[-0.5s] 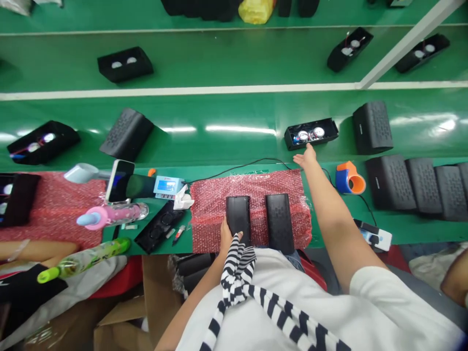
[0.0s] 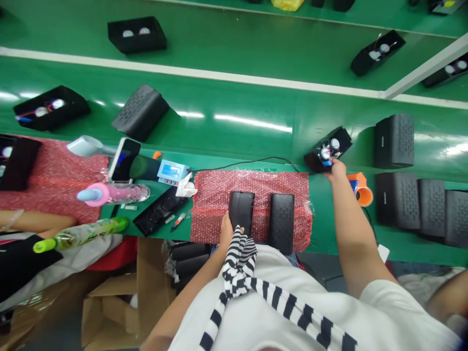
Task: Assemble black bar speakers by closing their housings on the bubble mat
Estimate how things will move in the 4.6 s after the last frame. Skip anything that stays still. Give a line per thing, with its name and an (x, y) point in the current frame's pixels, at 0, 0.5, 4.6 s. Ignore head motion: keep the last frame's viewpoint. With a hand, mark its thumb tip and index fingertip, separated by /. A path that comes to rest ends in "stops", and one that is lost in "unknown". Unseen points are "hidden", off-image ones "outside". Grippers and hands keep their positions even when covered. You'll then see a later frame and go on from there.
closed black speaker: (282, 221) (282, 221) (265, 222)
open speaker housing with drivers: (328, 150) (321, 208) (323, 212)
right hand: (330, 154)/(327, 157) (324, 215)/(324, 216) (268, 232)/(269, 212)

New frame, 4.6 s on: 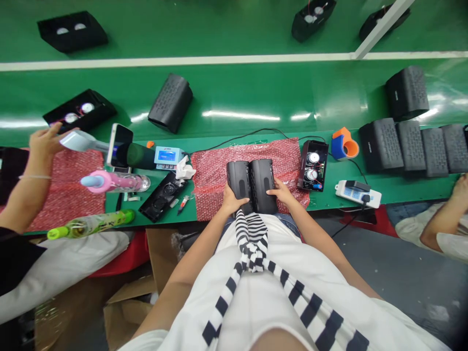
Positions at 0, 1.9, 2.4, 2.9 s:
right hand: (267, 192)/(265, 177) (267, 192)/(265, 176) (267, 191)/(265, 176) (256, 195)/(271, 176)

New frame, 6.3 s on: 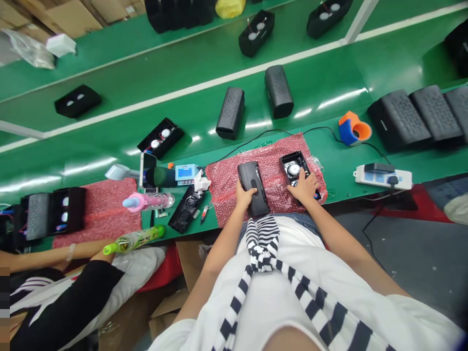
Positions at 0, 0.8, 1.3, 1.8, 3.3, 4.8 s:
right hand: (288, 186)/(303, 169) (288, 186)/(302, 172) (289, 186)/(304, 171) (288, 186)/(303, 172) (256, 188)/(257, 188) (262, 185)/(262, 180)

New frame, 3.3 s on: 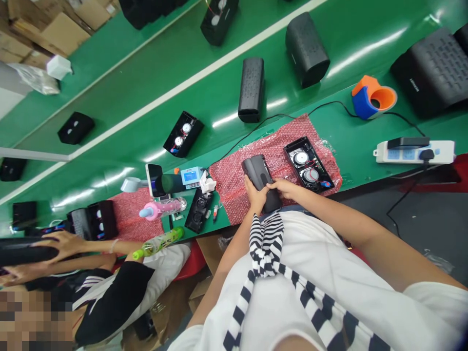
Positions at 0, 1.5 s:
right hand: (260, 185)/(263, 183) (267, 179)/(267, 174)

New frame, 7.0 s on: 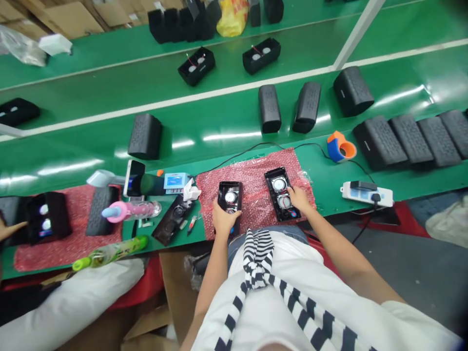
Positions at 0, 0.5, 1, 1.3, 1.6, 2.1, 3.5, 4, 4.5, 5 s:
open speaker housing with drivers: (282, 194) (271, 199) (262, 201) (267, 204) (288, 214) (292, 215) (292, 216) (292, 215) (274, 188) (270, 185)
open speaker housing with drivers: (229, 204) (228, 206) (220, 203) (218, 203) (235, 221) (238, 222) (240, 220) (239, 220) (216, 199) (225, 200)
left hand: (238, 211)/(216, 198) (242, 209)/(239, 208) (224, 203)/(225, 201) (220, 195)/(222, 201) (229, 207)/(233, 213) (235, 211)/(237, 218) (237, 213)/(237, 223) (237, 213)/(237, 224) (229, 199)/(222, 201) (247, 214)/(244, 205)
right hand: (285, 189)/(287, 191) (282, 208)/(276, 201) (264, 216)/(266, 209) (261, 218)/(267, 214) (279, 212)/(287, 216) (279, 215)/(289, 217) (279, 216)/(288, 216) (278, 215)/(288, 216) (275, 207)/(277, 198) (264, 191)/(269, 191)

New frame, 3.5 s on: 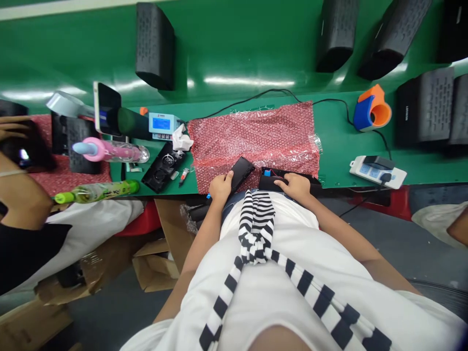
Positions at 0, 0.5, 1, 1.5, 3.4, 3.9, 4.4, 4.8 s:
open speaker housing with drivers: (288, 182) (288, 182) (275, 150) (271, 146) (267, 144) stops
open speaker housing with drivers: (233, 178) (232, 179) (209, 152) (219, 155) stops
black speaker cover: hidden hidden hidden hidden (158, 242) (224, 138) (311, 129) (312, 136)
black speaker cover: hidden hidden hidden hidden (179, 215) (306, 140) (343, 139) (344, 133)
left hand: (230, 171)/(229, 181) (230, 171)/(229, 182) (222, 154)/(214, 155) (241, 173)/(239, 163) (143, 250)/(141, 243) (210, 155)/(206, 150) (305, 139)/(294, 140) (305, 158)/(292, 146)
right hand: (275, 181)/(284, 181) (275, 179)/(284, 182) (273, 170)/(277, 161) (264, 150)/(269, 152) (197, 219)/(206, 202) (318, 156)/(318, 159) (346, 155)/(345, 159) (330, 145)/(353, 138)

